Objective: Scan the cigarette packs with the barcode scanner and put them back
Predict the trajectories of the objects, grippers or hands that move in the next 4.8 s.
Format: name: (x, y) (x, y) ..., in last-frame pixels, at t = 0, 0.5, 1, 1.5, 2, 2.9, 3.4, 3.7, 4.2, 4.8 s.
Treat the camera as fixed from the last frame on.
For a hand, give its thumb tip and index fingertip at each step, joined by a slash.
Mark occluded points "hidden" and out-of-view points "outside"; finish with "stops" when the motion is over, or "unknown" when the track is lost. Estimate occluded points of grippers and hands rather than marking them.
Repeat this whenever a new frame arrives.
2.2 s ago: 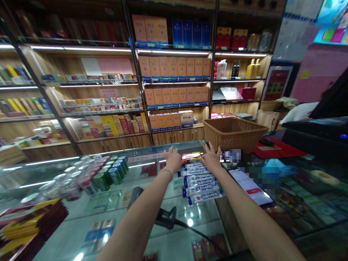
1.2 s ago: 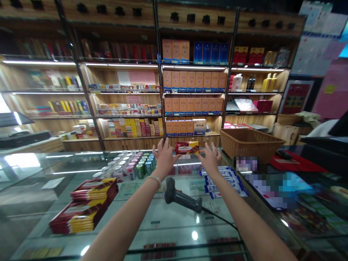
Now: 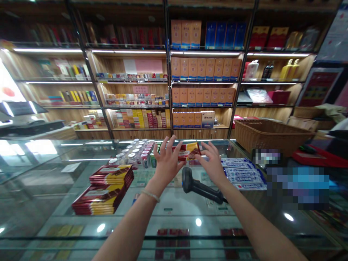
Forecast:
red and yellow flat packet: (188, 151) (178, 155) (188, 159) (189, 155) (188, 156) (180, 149) stops
black handheld barcode scanner: (200, 188) (200, 188) (200, 188) (200, 188) (200, 188) (196, 184) (201, 169) (202, 170) (201, 171) (196, 186)
left hand: (184, 161)/(181, 143) (181, 158)/(179, 145) (188, 163)/(186, 148) (191, 166)/(176, 138) (185, 165)/(182, 146) (177, 158)/(173, 143) stops
right hand: (196, 154)/(197, 158) (186, 167)/(181, 163) (195, 163)/(195, 145) (197, 161)/(199, 148) (200, 161)/(200, 149) (193, 192)/(196, 178) (203, 179)/(200, 168) (201, 180)/(200, 170) (203, 182)/(202, 168) (197, 194)/(197, 184)

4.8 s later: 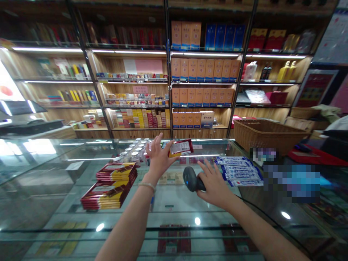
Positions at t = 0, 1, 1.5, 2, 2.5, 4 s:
red and yellow flat packet: (181, 148) (187, 154) (186, 155) (196, 152) (189, 155) (192, 151)
black handheld barcode scanner: (197, 183) (203, 190) stops
left hand: (178, 156)/(173, 143) (183, 162)/(181, 146) (180, 161)/(180, 146) (183, 153)/(183, 147) (187, 154)/(186, 158) (180, 159)/(181, 141)
right hand: (198, 190)/(198, 181) (198, 160)/(197, 145) (192, 164)/(191, 148) (193, 159)/(197, 145) (187, 161)/(188, 149) (196, 157)/(200, 145)

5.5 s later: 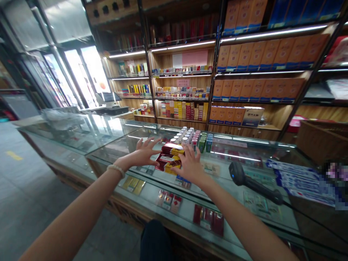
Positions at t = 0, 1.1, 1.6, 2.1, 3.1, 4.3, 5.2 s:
long blue and white sachet: (304, 188) (304, 188) (304, 188) (304, 188) (304, 188) (304, 188) (302, 172)
left hand: (158, 165)/(163, 153) (159, 161)/(157, 158) (159, 161)/(153, 149) (183, 158)/(184, 141) (245, 161)/(244, 145) (279, 176)/(275, 167) (276, 170)/(277, 171)
right hand: (170, 167)/(178, 156) (176, 168)/(180, 163) (177, 168)/(184, 160) (196, 165)/(199, 146) (275, 168)/(279, 152) (324, 184)/(322, 174) (332, 184)/(327, 183)

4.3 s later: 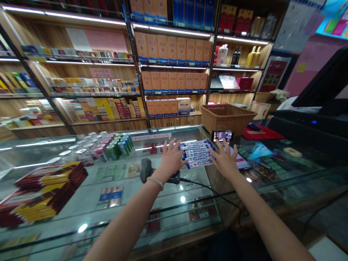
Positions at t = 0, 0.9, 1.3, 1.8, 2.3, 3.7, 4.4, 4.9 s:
long blue and white sachet: (199, 159) (197, 154) (178, 149) (148, 147) (147, 147) (148, 155) (149, 154) (147, 150)
left hand: (186, 163)/(184, 155) (183, 159)/(183, 159) (161, 150)/(162, 150) (130, 147)/(131, 148) (130, 149)/(131, 150) (137, 156)/(134, 148) (146, 166)/(140, 155) (135, 155)/(135, 154)
right hand: (210, 157)/(209, 150) (212, 155)/(211, 156) (194, 147)/(193, 148) (166, 144)/(165, 145) (165, 144)/(164, 146) (162, 148)/(162, 151) (163, 145)/(163, 151) (160, 147)/(161, 152)

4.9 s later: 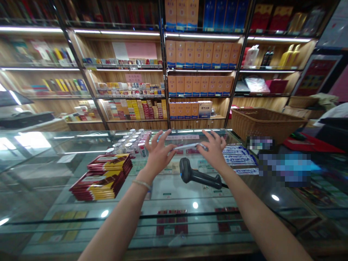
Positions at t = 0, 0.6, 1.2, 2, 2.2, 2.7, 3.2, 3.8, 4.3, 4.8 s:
black handheld barcode scanner: (198, 175) (198, 175) (198, 175) (198, 175) (192, 174) (195, 168) (197, 170) (195, 169) (193, 176) (194, 181)
left hand: (176, 150)/(175, 150) (175, 150)/(172, 152) (179, 152)/(179, 146) (169, 150)/(169, 146) stops
right hand: (198, 145)/(198, 150) (194, 150)/(193, 146) (192, 151)/(192, 147) (193, 179)/(194, 157) (195, 181)/(194, 170) (202, 178)/(200, 165) (200, 177)/(201, 168) (201, 177)/(199, 167) (194, 181)/(196, 173) (192, 161)/(196, 139)

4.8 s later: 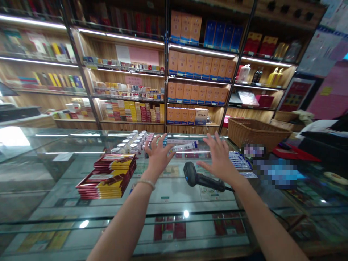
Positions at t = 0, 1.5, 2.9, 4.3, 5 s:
long blue and white sachet: (185, 146) (187, 147) (152, 164) (139, 181) (137, 178)
left hand: (174, 153)/(174, 148) (176, 153)/(174, 149) (142, 180)/(136, 185) (135, 203)/(133, 200) (136, 203)/(133, 196)
right hand: (198, 162)/(202, 142) (200, 145)/(198, 145) (161, 145)/(162, 146) (144, 176)/(145, 169) (141, 182)/(142, 171)

